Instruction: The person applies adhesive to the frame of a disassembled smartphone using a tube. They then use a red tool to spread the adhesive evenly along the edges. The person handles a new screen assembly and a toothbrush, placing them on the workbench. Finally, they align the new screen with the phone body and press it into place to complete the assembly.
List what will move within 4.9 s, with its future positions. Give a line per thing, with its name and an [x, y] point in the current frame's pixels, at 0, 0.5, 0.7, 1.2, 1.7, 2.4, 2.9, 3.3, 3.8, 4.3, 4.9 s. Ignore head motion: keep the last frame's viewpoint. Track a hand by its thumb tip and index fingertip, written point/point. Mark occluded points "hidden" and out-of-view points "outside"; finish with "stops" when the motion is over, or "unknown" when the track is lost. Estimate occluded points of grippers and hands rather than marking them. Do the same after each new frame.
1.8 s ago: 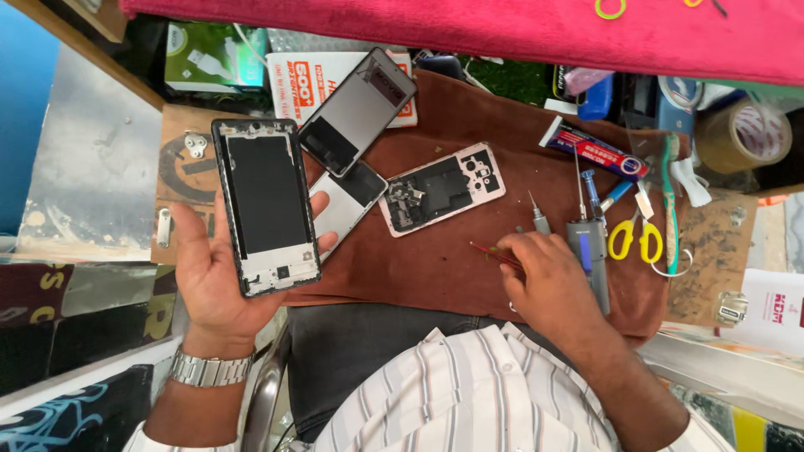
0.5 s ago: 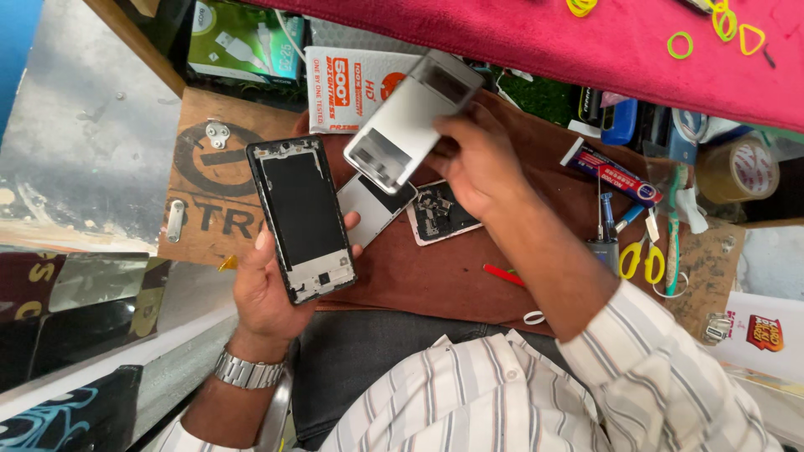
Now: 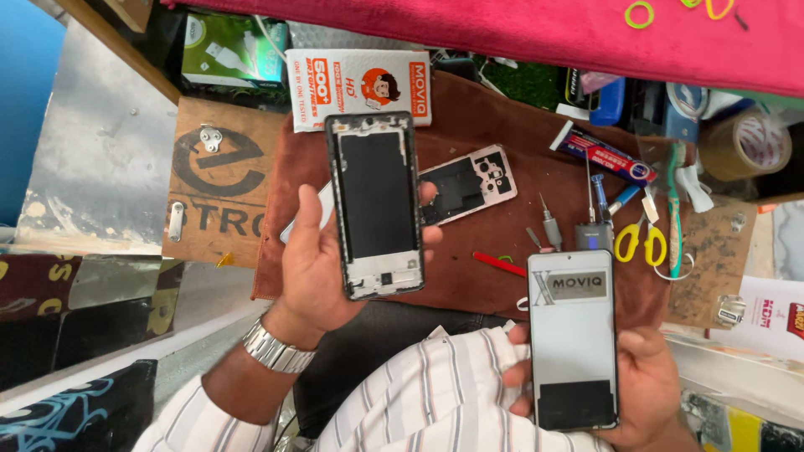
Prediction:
black phone mid-frame: [376, 205] [554, 200] [577, 226] [599, 227] [599, 228] [601, 228] [596, 230] [591, 231] [590, 228] [593, 232] [586, 238]
new MOVIQ screen assembly: [573, 339] [771, 307] [750, 303] [727, 251] [700, 256] [660, 248] [665, 249] [655, 249] [647, 245] [649, 248] [643, 251]
left hand: [299, 182]/[396, 165] [511, 172]/[581, 171] [545, 191]/[610, 200] [551, 187]/[633, 212] [564, 200]/[628, 216] [573, 206]/[635, 216] [574, 209]/[633, 217] [576, 213]/[626, 221] [581, 218]/[611, 224] [580, 223]/[609, 226] [551, 195]/[616, 220]
right hand: [627, 335]/[538, 307] [665, 353]/[715, 268] [667, 344]/[697, 267] [617, 295]/[705, 234] [583, 299]/[675, 237] [568, 295]/[654, 235] [566, 293]/[653, 235] [564, 293]/[649, 237] [564, 295]/[639, 234] [561, 296]/[635, 237] [630, 285]/[645, 237]

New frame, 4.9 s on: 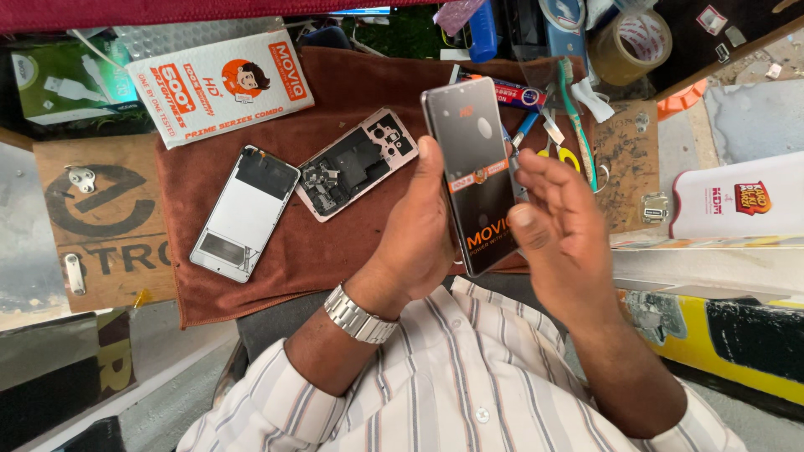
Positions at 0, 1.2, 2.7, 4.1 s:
black phone mid-frame: [471, 177] [459, 204] [494, 194] [480, 175]
new MOVIQ screen assembly: [475, 177] [459, 199] [486, 200] [476, 176]
left hand: [421, 143]/[499, 152] [398, 146]/[483, 160] [497, 233]/[504, 200] [499, 209]/[499, 173]
right hand: [514, 213]/[525, 161] [515, 255]/[518, 227] [548, 288]/[564, 254] [575, 212]/[561, 196]

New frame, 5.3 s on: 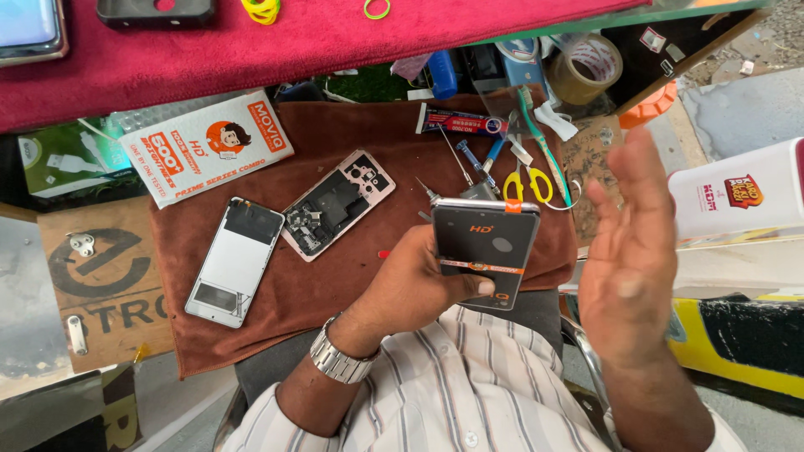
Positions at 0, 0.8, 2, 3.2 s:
black phone mid-frame: [484, 251] [457, 227] [459, 230] [500, 258]
new MOVIQ screen assembly: [484, 255] [457, 227] [459, 230] [500, 262]
left hand: [490, 288]/[499, 261] [484, 253]/[477, 237] [472, 244]/[485, 229] [467, 290]/[451, 161]
right hand: [633, 269]/[629, 163] [515, 320]/[548, 204] [522, 265]/[532, 238] [568, 244]/[581, 187]

